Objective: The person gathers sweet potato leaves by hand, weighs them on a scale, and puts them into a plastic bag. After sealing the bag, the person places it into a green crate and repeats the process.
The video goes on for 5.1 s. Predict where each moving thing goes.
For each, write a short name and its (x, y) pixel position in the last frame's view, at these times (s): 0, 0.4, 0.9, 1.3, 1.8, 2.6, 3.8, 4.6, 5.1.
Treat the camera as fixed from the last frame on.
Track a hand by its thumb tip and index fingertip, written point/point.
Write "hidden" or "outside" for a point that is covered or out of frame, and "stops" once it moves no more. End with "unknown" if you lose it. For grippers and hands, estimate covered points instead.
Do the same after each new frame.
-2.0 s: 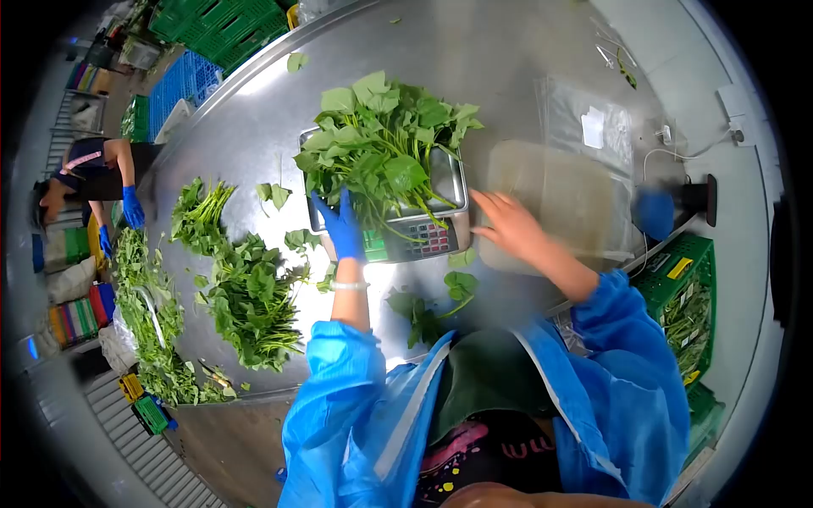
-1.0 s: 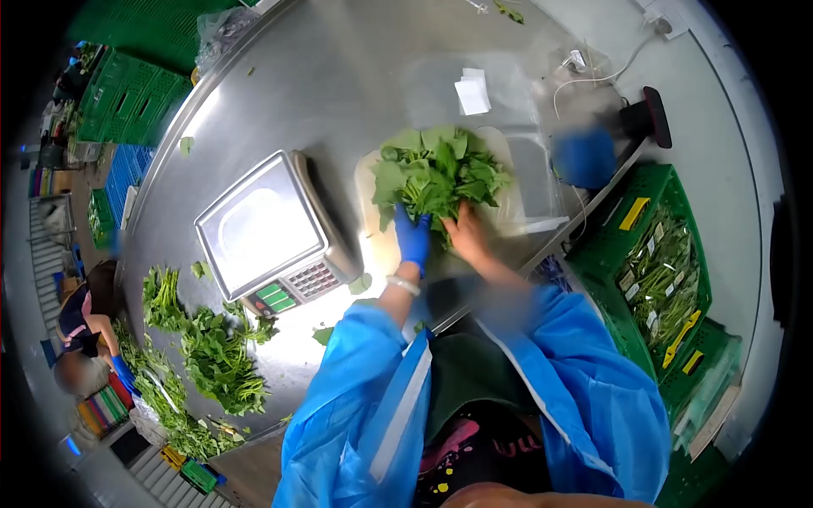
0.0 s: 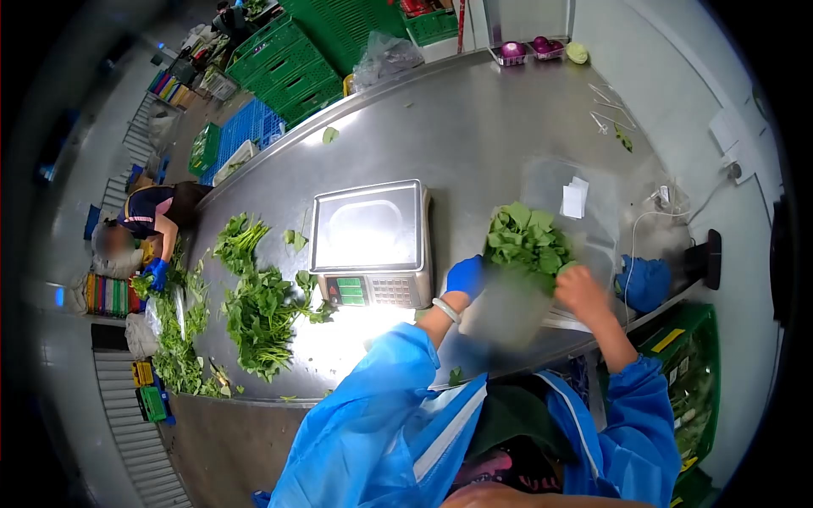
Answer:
bunch of sweet potato leaves: (526, 251) (499, 314) (494, 318) (492, 327) (545, 385) (572, 371) (516, 344) (487, 353) (451, 356)
translucent beige plastic sheet: (514, 298) (483, 318) (485, 320) (483, 322) (539, 378) (543, 380) (497, 333) (503, 336) (515, 330)
clear plastic bag with labels: (574, 235) (574, 235) (574, 235) (574, 235) (574, 235) (547, 267) (514, 336) (497, 347) (477, 344)
left hand: (484, 271)/(480, 267) (482, 313)/(484, 300) (478, 335)/(481, 307) (469, 334)/(478, 311) (518, 363)/(536, 342) (561, 288)/(566, 287) (465, 356)/(477, 371) (411, 366)/(422, 365) (429, 384)/(422, 403)
right hand: (564, 299)/(563, 295) (489, 344)/(493, 338) (484, 351)/(489, 339) (494, 338)/(482, 294) (544, 405)/(540, 377) (588, 375)/(569, 363) (550, 367)/(557, 345) (582, 355)/(589, 368) (457, 395)/(466, 395)

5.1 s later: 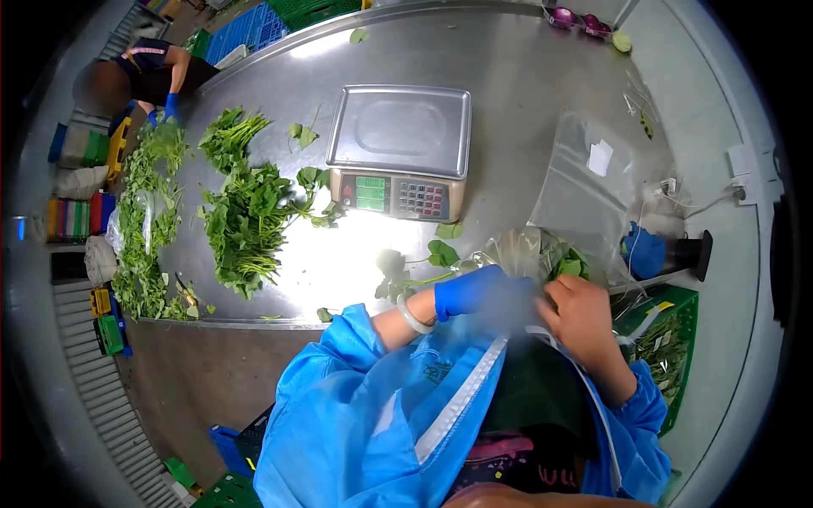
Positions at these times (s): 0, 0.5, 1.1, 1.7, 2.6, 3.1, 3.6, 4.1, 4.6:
bunch of sweet potato leaves: (540, 260) (552, 287) (586, 354) (546, 313) (539, 323) (534, 303) (546, 317) (545, 314) (537, 297)
translucent beige plastic sheet: (523, 267) (706, 201) (605, 150) stops
clear plastic bag with labels: (533, 260) (548, 294) (574, 293) (531, 329) (529, 341) (524, 327) (538, 327) (535, 314) (529, 298)
left hand: (531, 286)/(505, 313) (510, 293)/(506, 324) (490, 255)/(496, 249) (475, 370)/(474, 372) (458, 383)/(465, 380) (455, 380)/(458, 373) (464, 355)/(481, 341) (462, 311)/(455, 323) (468, 328)/(467, 314)

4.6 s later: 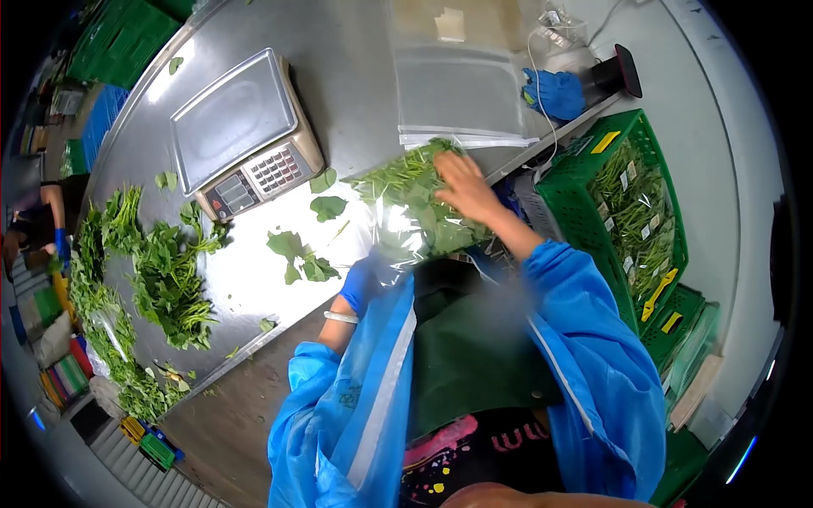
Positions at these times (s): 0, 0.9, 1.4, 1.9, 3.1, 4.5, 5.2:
bunch of sweet potato leaves: (419, 197) (490, 185) (676, 203) (653, 198) (588, 203) stops
clear plastic bag with labels: (417, 203) (492, 182) (676, 203) (653, 198) (588, 203) stops
bunch of sweet potato leaves: (170, 271) (170, 271) (170, 271) (170, 271) (170, 271) (170, 271) (149, 273)
left hand: (389, 266)/(383, 252) (430, 173)/(424, 160) (629, 242)/(625, 228) (553, 233)/(553, 229) (193, 271)/(189, 269) (189, 265)/(187, 259) (145, 296)/(146, 294)
right hand: (437, 192)/(439, 161) (618, 196)/(590, 150) (673, 231)/(665, 222) (650, 214)/(666, 209) (206, 258)/(214, 268) (182, 248)/(184, 248) (169, 233)/(174, 228)

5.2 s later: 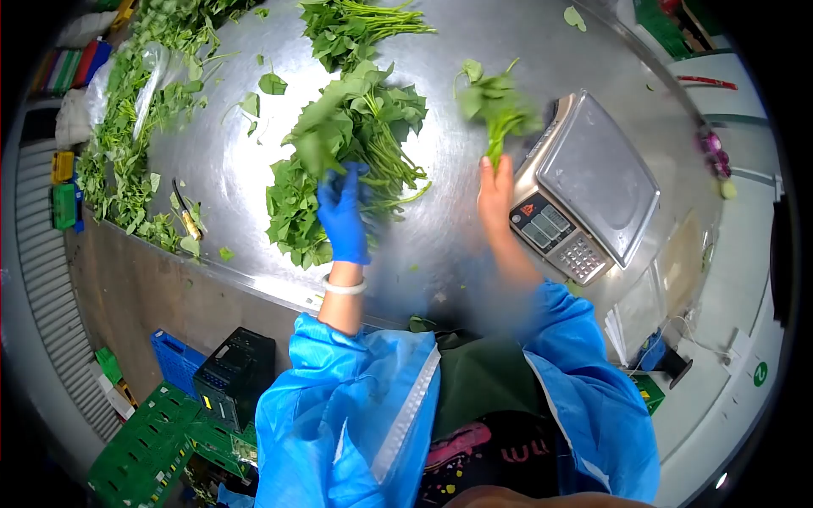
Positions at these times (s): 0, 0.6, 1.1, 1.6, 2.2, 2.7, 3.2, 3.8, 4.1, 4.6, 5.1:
bunch of sweet potato leaves: (360, 133) (363, 140) (357, 146) (430, 138) (440, 140) (430, 141) (538, 136) (597, 165) stops
left hand: (354, 173)/(351, 167) (347, 182)/(335, 178) (342, 183)/(332, 176) (409, 180)/(401, 166) (395, 216)/(382, 219) (387, 188)/(380, 179) (515, 213)/(509, 185) (550, 190)/(558, 170) (549, 200)/(553, 184) (496, 211)/(499, 192) (435, 219)/(429, 204)
right hand: (473, 163)/(477, 161) (379, 174)/(380, 162) (354, 198)/(352, 165) (421, 190)/(421, 168) (438, 192)/(437, 171) (419, 200)/(422, 176) (531, 227)/(537, 202) (623, 242)/(623, 250) (564, 254)/(574, 255) (628, 239)/(633, 241) (606, 334)/(611, 332)

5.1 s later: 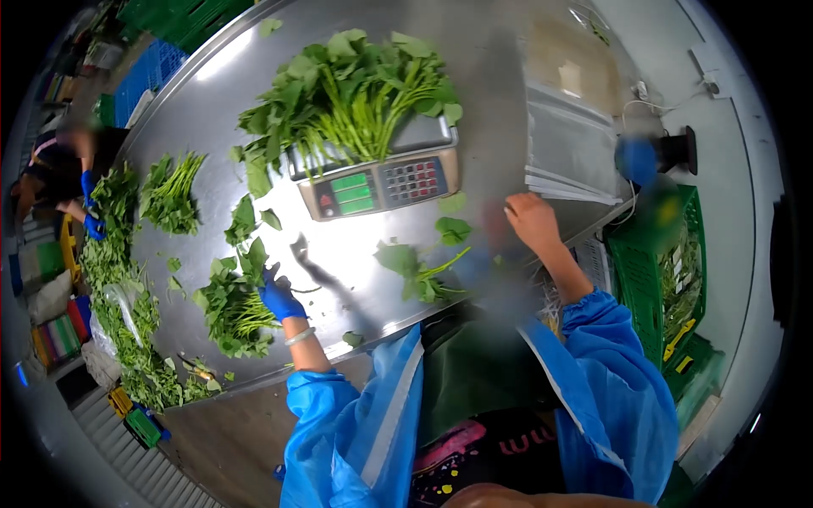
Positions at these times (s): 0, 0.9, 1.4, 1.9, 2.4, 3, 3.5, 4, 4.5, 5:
translucent beige plastic sheet: (572, 66) (565, 72) (538, 150) (538, 150) (538, 150) (543, 166) (589, 186) (551, 219) (538, 220) (600, 252)
bunch of sweet potato leaves: (353, 104) (353, 104) (349, 98) (444, 68) (535, 150) (538, 151) (586, 173) (561, 210) (548, 213) (595, 254)
left hand: (273, 270)/(266, 264) (326, 234)/(318, 224) (292, 123)/(279, 130) (430, 106)/(425, 92) (512, 154)/(507, 140) (482, 130)/(477, 120) (568, 162)/(565, 144) (558, 225)/(560, 191) (544, 239)/(548, 205) (600, 251)/(623, 225)
right hand: (508, 211)/(511, 204) (574, 108)/(575, 110) (387, 115)/(394, 110) (480, 108)/(487, 105) (555, 187)/(556, 186) (603, 201)/(599, 190) (606, 206)/(606, 205) (564, 225)/(565, 221) (560, 237)/(544, 188) (624, 269)/(595, 238)

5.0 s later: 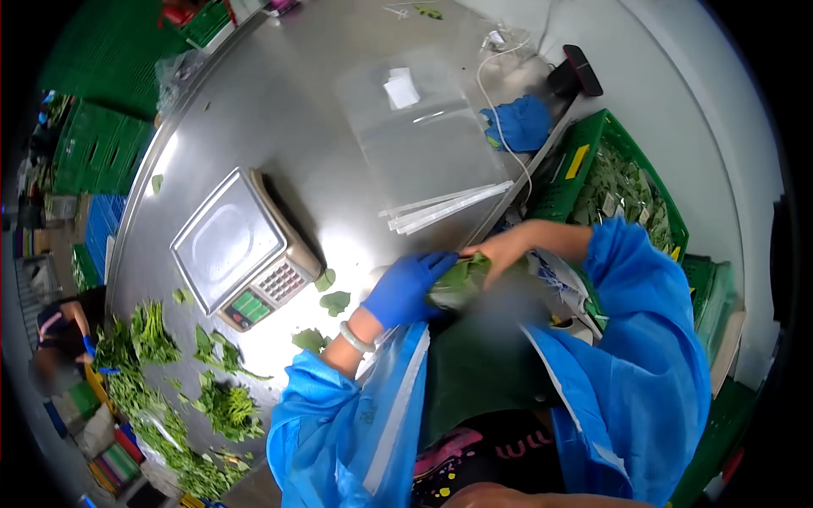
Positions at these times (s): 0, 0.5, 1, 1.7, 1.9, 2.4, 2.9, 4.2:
translucent beige plastic sheet: (451, 282) (508, 254) (479, 216) (441, 193) (461, 181) (414, 226) (388, 268) (504, 139)
bunch of sweet potato leaves: (464, 277) (515, 248) (484, 218) (445, 198) (463, 187) (421, 238) (393, 267) (376, 310)
clear plastic bag with labels: (422, 142) (425, 137) (442, 149) (437, 175) (451, 155) (419, 222) (391, 264) (398, 299)
left hand: (436, 289)/(452, 251) (433, 175)/(436, 172) (490, 191)/(492, 185) (400, 242)/(404, 226) (400, 244)/(396, 222) (409, 308)/(431, 303) (330, 314)/(358, 324) (341, 373)/(350, 368)
right hand: (488, 289)/(456, 261) (542, 269)/(530, 259) (493, 206)/(479, 216) (466, 202)/(455, 198) (489, 198)/(478, 191) (439, 238)/(446, 212) (470, 241)/(469, 211) unknown

